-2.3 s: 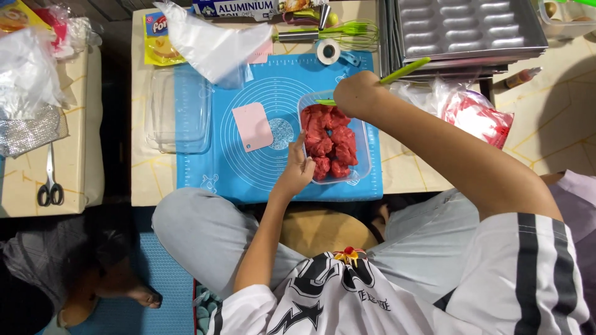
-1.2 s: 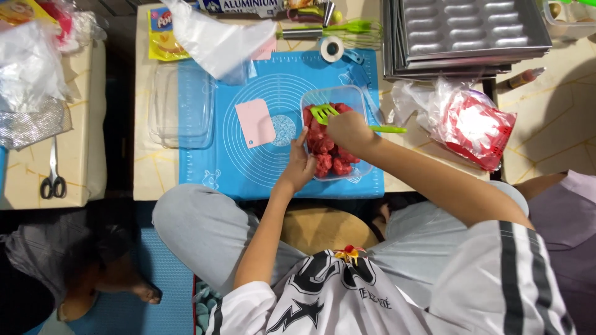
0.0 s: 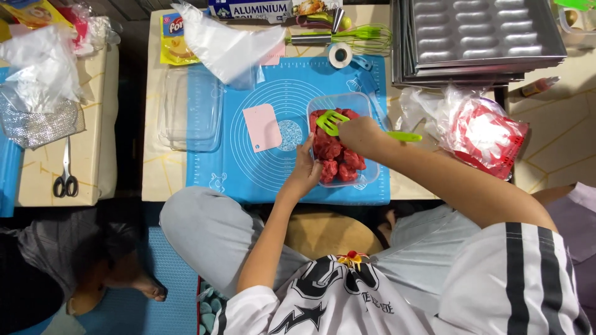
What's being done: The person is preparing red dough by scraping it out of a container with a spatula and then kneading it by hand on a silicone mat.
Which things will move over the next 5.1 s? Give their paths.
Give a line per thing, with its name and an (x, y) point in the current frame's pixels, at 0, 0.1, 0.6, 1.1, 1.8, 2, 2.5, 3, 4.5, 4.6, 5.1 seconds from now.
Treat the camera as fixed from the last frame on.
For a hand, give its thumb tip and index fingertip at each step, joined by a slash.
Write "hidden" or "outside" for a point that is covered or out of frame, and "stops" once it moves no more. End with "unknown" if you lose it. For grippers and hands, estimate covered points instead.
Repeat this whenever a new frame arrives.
green slotted spatula: (384, 134) (380, 138) (371, 126) (366, 118) (379, 113) (370, 134) (384, 118) (385, 120) (415, 107) (418, 104) (409, 149)
right hand: (350, 133)/(344, 126) (350, 136)/(341, 124) (348, 135)/(347, 132) (339, 127)/(343, 133) (350, 130)/(356, 131) (350, 140)/(350, 143) (359, 134)/(357, 134) (356, 132)/(355, 134) (359, 139)/(383, 138) (364, 134)/(383, 131) (354, 166)/(355, 153)

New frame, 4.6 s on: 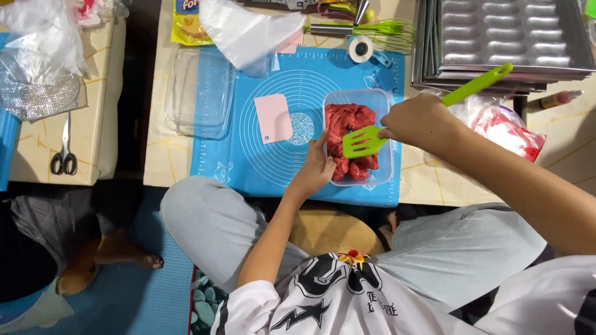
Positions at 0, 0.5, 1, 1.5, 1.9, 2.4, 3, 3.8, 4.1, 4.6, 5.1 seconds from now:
green slotted spatula: (441, 102) (428, 149) (440, 144) (432, 125) (397, 109) (424, 109) (388, 105) (398, 107) (381, 100) (399, 110) (395, 87)
right hand: (381, 131)/(401, 128) (368, 163)/(369, 150) (377, 147)/(378, 133) (372, 131)/(375, 118) (361, 113)/(359, 100) (367, 124)/(368, 108) (357, 118)/(359, 105) (370, 122)/(376, 122) (365, 116)/(364, 116) (365, 120)/(369, 115) (361, 108)/(372, 107)

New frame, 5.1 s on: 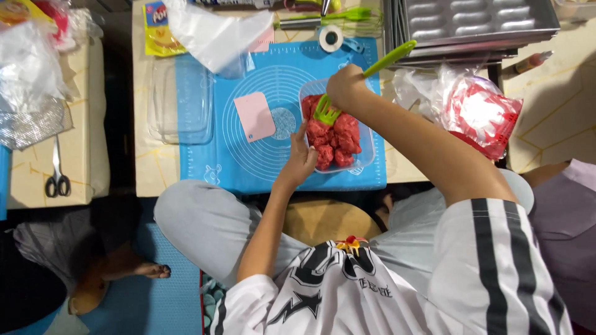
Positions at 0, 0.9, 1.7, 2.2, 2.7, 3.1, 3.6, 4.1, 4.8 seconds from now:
green slotted spatula: (367, 73) (389, 89) (393, 116) (370, 144) (392, 113) (371, 130) (380, 133) (362, 118) (383, 113)
right hand: (337, 99)/(348, 97) (333, 107)/(348, 99) (338, 138)/(332, 131) (337, 145)/(322, 132) (337, 135)/(332, 127) (329, 139)/(324, 135) (332, 141)/(321, 132) (331, 129)/(312, 122) (331, 130)/(326, 123)

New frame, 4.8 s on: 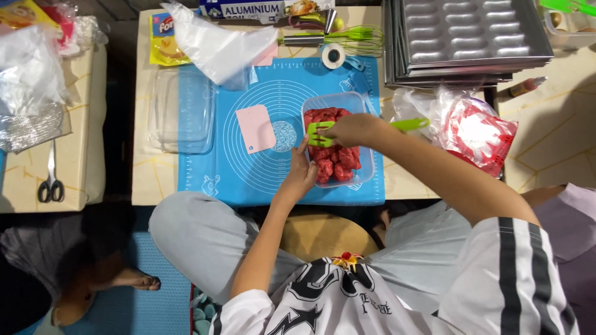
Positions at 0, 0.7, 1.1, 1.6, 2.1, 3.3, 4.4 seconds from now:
green slotted spatula: (384, 128) (369, 152) (419, 91) (405, 79) (363, 105) (348, 96) (388, 129)
left hand: (311, 163)/(306, 134) (311, 165)/(305, 135) (313, 165)/(307, 134) (314, 168)/(308, 137) (316, 170)/(308, 140) (381, 180)/(369, 162) (291, 168)/(287, 129)
right hand: (333, 142)/(328, 136) (335, 154)/(327, 142) (342, 118)/(351, 118) (365, 99)/(356, 89) (362, 110)/(366, 96) (323, 118)/(310, 117) (341, 144)/(332, 134)

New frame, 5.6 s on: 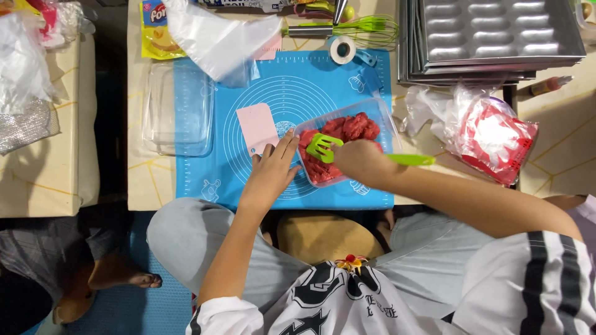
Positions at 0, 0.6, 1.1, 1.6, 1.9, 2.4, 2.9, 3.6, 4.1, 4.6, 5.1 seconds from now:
green slotted spatula: (386, 157) (406, 126) (377, 155) (438, 157) (424, 163) (427, 186) stops
clear disposable plastic glove: (484, 127) (484, 127) (484, 127) (484, 127) (484, 127) (502, 117) (492, 118) (425, 157) (363, 194) (423, 175) (369, 125)
left hand: (298, 166)/(297, 138) (305, 173)/(296, 137) (306, 177)/(296, 136) (311, 177)/(302, 142) (311, 175)/(301, 147) (310, 173)/(301, 146) (311, 174)/(302, 146) (330, 176)/(330, 144) (329, 179)/(336, 163) (340, 202)/(359, 188) (334, 160)/(335, 152)
right hand: (347, 159)/(347, 155) (344, 147)/(342, 143) (348, 155)/(340, 148) (436, 169)/(429, 154) (411, 171)/(408, 156) (452, 148)/(472, 124) (482, 134)/(486, 132) (457, 143)/(459, 137) (386, 146)/(381, 140) (452, 165)/(470, 153) (391, 152)/(390, 144)

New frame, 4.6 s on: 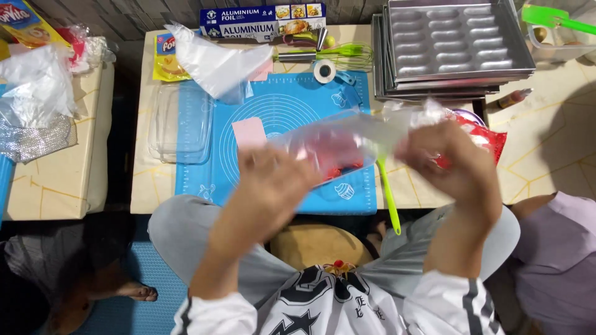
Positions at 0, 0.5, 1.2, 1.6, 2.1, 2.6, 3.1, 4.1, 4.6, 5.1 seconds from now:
clear disposable plastic glove: (345, 138) (334, 129) (330, 132) (333, 135) (341, 131) (326, 137) (313, 140) (314, 146) (321, 149) (445, 128)
left hand: (304, 185)/(316, 170) (313, 166)/(313, 158) (313, 169)/(313, 164) (317, 174)/(319, 168) (318, 167)/(321, 165) (319, 165)/(327, 163) (314, 159)/(315, 166) (320, 171)/(322, 169) (314, 160)/(296, 133) (310, 157)/(303, 136)
right hand: (400, 156)/(409, 142) (362, 156)/(360, 149) (358, 159)/(354, 155) (331, 178)/(330, 162) (350, 149)/(352, 152) (331, 153)/(338, 159) (327, 159)/(328, 159) (329, 157)/(336, 163) (340, 166)/(344, 161) (478, 131)/(486, 126)

